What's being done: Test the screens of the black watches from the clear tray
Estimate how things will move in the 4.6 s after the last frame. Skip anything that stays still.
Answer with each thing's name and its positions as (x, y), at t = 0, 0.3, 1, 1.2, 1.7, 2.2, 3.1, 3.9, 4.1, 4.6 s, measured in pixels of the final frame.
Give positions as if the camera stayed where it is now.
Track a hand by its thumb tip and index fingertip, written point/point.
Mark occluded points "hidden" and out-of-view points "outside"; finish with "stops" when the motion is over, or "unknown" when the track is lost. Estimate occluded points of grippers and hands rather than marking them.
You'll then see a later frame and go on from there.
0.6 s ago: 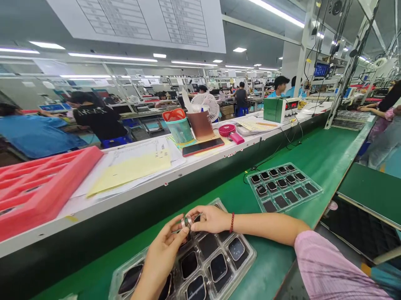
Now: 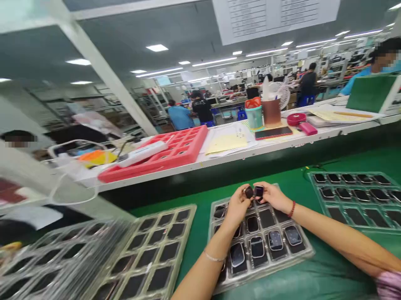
black square smartwatch: (249, 193) (246, 195) (260, 208) (264, 215) stops
black square smartwatch: (259, 192) (258, 196) (272, 204) (278, 213) stops
black square smartwatch: hidden hidden hidden hidden hidden hidden hidden (216, 266) (218, 265) (220, 239)
left hand: (251, 200)/(248, 186) (249, 199)/(249, 190) (263, 210)/(267, 206) (264, 213)/(267, 211) (258, 210)/(265, 210) (258, 209)/(264, 208) (257, 208)/(264, 208) (243, 213)/(249, 214) (221, 254)/(224, 254) (226, 241)/(224, 237)
right hand: (260, 198)/(253, 187) (260, 200)/(252, 191) (276, 205)/(273, 208) (278, 206)/(276, 208) (259, 242)/(256, 237) (259, 235)/(256, 235) (255, 235)/(255, 235) (253, 240)/(256, 245) (252, 244)/(254, 246) (236, 261)/(237, 250)

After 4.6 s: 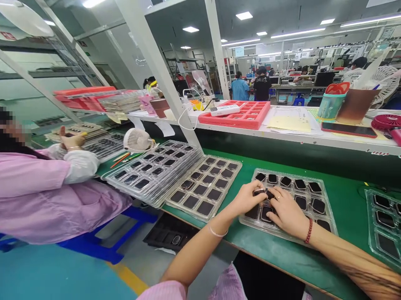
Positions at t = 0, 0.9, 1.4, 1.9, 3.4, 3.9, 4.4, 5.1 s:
black square smartwatch: (259, 193) (274, 179) (280, 192) (280, 192) (278, 182) (277, 189) stops
black square smartwatch: (267, 213) (281, 195) (290, 194) (290, 194) (293, 186) (293, 191) (294, 191) (292, 194)
left hand: (267, 196)/(265, 193) (279, 179)/(279, 174) (283, 190)/(286, 191) (284, 191)/(286, 191) (278, 184)/(282, 176) (281, 186)/(283, 184) (283, 190)/(284, 183) (283, 189)/(285, 187)
right hand: (268, 214)/(270, 208) (281, 196)/(285, 197) (291, 186)/(286, 189) (290, 188)/(286, 189) (296, 184)/(292, 177) (293, 189)/(288, 184) (291, 190)/(288, 184) (288, 192)/(285, 189)

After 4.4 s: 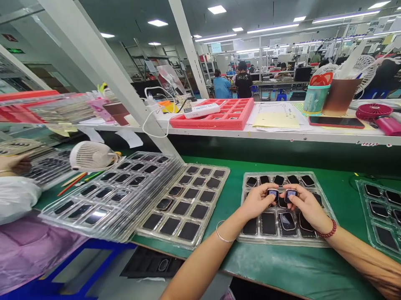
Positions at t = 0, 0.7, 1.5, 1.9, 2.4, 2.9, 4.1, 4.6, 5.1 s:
right hand: (287, 195)/(283, 189) (285, 199)/(281, 195) (287, 196)/(282, 195) (288, 200)/(281, 191) (287, 203)/(280, 191) (287, 201)/(281, 190) (286, 205)/(280, 190) (287, 200)/(280, 196) (285, 200)/(277, 197)

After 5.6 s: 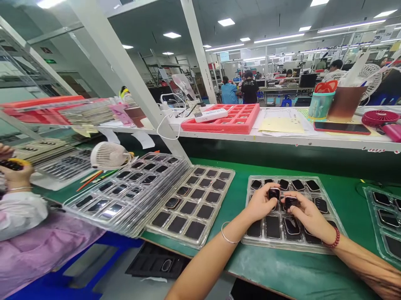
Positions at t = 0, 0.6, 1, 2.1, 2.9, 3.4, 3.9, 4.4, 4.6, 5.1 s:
right hand: (289, 206)/(282, 195) (290, 208)/(282, 195) (290, 209)/(281, 196) (291, 211)/(280, 194) (291, 210)/(281, 195) (291, 210)/(280, 196) (290, 209)/(280, 198) (289, 207)/(279, 201) (289, 206)/(280, 203) (290, 206)/(284, 207)

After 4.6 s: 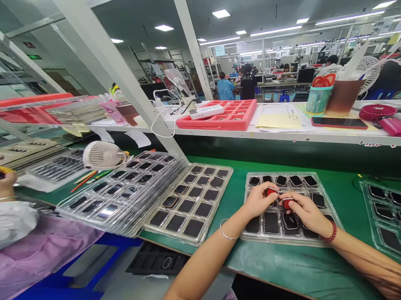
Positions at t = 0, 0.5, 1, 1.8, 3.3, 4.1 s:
left hand: (278, 194)/(279, 190) (278, 189)/(280, 191) (275, 189)/(280, 183) stops

